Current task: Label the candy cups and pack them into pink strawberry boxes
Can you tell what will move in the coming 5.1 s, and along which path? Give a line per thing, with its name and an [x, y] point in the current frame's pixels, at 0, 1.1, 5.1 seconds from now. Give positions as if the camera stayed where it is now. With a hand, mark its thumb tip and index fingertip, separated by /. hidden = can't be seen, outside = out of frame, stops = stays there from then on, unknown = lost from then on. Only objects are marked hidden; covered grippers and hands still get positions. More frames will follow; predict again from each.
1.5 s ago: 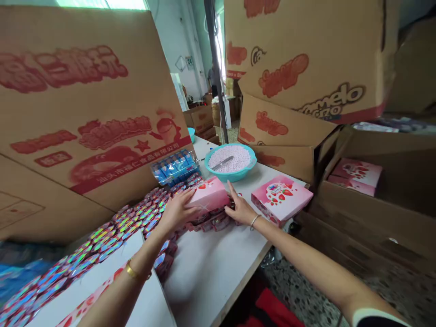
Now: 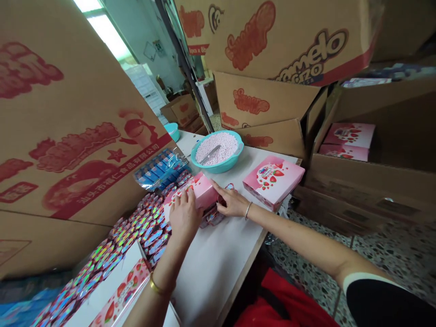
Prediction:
pink strawberry box: [194, 197] [196, 198] [270, 174]
pink strawberry box: [123, 292] [123, 292] [91, 290]
left hand: [200, 205]/[191, 188] [193, 219]/[185, 202] unknown
right hand: [219, 203]/[211, 178] [215, 199]/[205, 189] [126, 243]/[134, 256]

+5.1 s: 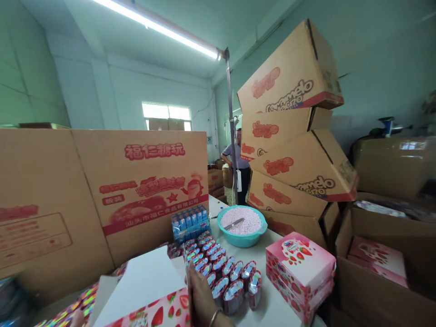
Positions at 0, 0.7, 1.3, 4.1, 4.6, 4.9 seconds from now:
pink strawberry box: [146, 298] outside outside outside outside outside
pair of foil-lidded candy cups: hidden hidden hidden hidden [259, 276] [254, 269]
right hand: [192, 261]/[180, 284] [128, 294]/[129, 312] outside/[115, 326] outside outside outside

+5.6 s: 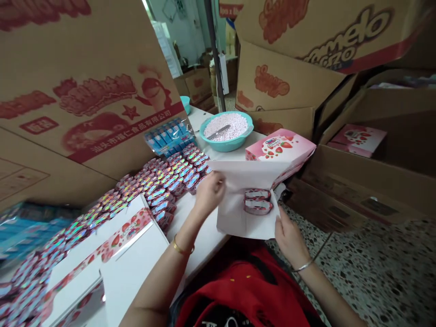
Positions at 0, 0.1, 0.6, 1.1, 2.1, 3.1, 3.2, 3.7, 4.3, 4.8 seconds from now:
pink strawberry box: [249, 203] [246, 201] [246, 197] [246, 199] [230, 194] [225, 188] [226, 190] [230, 192] [235, 195] [233, 192]
pair of foil-lidded candy cups: [251, 196] [257, 201] [256, 202] [256, 199] [240, 194] [235, 188] [235, 189] [239, 190] [243, 190] [246, 188]
pair of foil-lidded candy cups: hidden [211, 184] [209, 187] [237, 198] [217, 195] [213, 193] [214, 194] [217, 193] [221, 192] [225, 190]
pair of foil-lidded candy cups: hidden hidden hidden hidden [195, 182] [245, 205] [242, 208] [243, 209] [244, 212] [244, 208]
pair of foil-lidded candy cups: hidden hidden hidden hidden hidden hidden hidden [212, 169] [205, 186] [215, 204]
left hand: [226, 183]/[228, 180] [213, 179]/[208, 174] [211, 192]/[206, 177] [231, 206]/[243, 190] [200, 186]/[195, 174] [248, 216]/[251, 199] [245, 218]/[249, 206] [213, 175]/[207, 161] [208, 193]/[207, 179] [219, 213]/[213, 182]

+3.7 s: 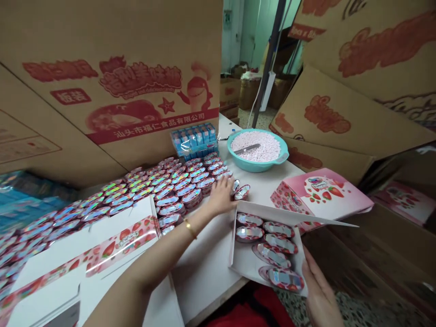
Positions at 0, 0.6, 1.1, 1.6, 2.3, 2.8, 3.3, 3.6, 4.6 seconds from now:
pink strawberry box: [260, 227] [267, 234] [263, 227] [265, 229] [252, 216] [247, 216] [247, 216] [253, 234] [259, 235]
pair of foil-lidded candy cups: [271, 228] [278, 232] [280, 229] [282, 232] [265, 217] [260, 214] [258, 214] hidden hidden
pair of foil-lidded candy cups: [243, 223] [249, 223] [254, 222] [253, 222] [241, 215] [237, 212] [237, 212] hidden hidden
pair of foil-lidded candy cups: [277, 259] [277, 261] [275, 253] [278, 261] [268, 242] [261, 240] [260, 239] hidden hidden
pair of foil-lidded candy cups: [238, 190] [226, 207] [255, 250] [254, 254] [242, 238] [238, 237] [238, 237] hidden hidden
left hand: [238, 197]/[234, 178] [228, 217]/[229, 199] [257, 262]/[257, 220] [256, 267]/[265, 239] [239, 252]/[226, 215] [229, 212]/[226, 202] [230, 212]/[228, 199] [220, 211]/[231, 207] [250, 248]/[246, 215]

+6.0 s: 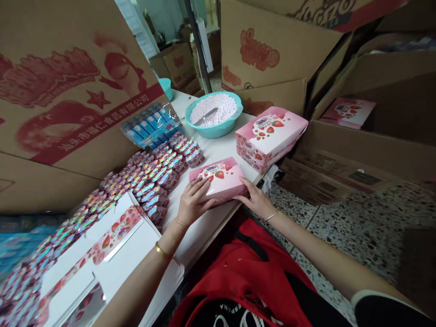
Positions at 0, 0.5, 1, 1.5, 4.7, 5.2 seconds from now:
pink strawberry box: [218, 181] [217, 181] [213, 184] [251, 114] [272, 117] [272, 117]
pink strawberry box: [102, 247] [102, 247] [102, 247] [102, 247] [189, 194] [210, 209]
left hand: [215, 199]/[212, 183] [212, 204]/[214, 187] [202, 195]/[197, 185] [245, 145]/[233, 131] unknown
right hand: [236, 196]/[238, 174] [236, 196]/[235, 179] [235, 186]/[240, 168] [292, 86]/[303, 62] [212, 145]/[213, 158] [219, 200]/[211, 182]

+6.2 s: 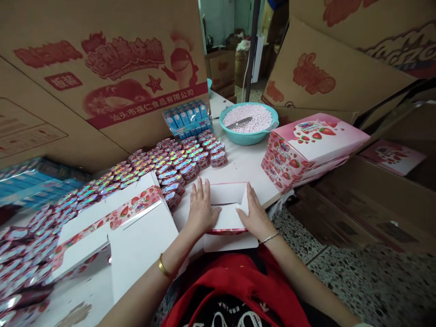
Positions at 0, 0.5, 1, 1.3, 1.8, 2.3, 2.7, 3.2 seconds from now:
pink strawberry box: [227, 212] [244, 196] [222, 194] [245, 196] [242, 187] [241, 180] stops
pair of foil-lidded candy cups: hidden hidden [219, 157] [219, 157] [217, 152] [191, 162] [254, 175] [251, 178]
left hand: [219, 206]/[208, 179] [197, 179]/[204, 173] [215, 187]/[206, 173] [209, 176]/[210, 171] [225, 159]/[222, 146] [196, 169]/[191, 151] [253, 184]/[258, 167] [223, 190]/[221, 194]
right hand: [239, 208]/[249, 182] [214, 242]/[187, 226] [248, 198]/[257, 179] [265, 195]/[267, 178] [265, 190]/[267, 173] [263, 186]/[262, 167] stops

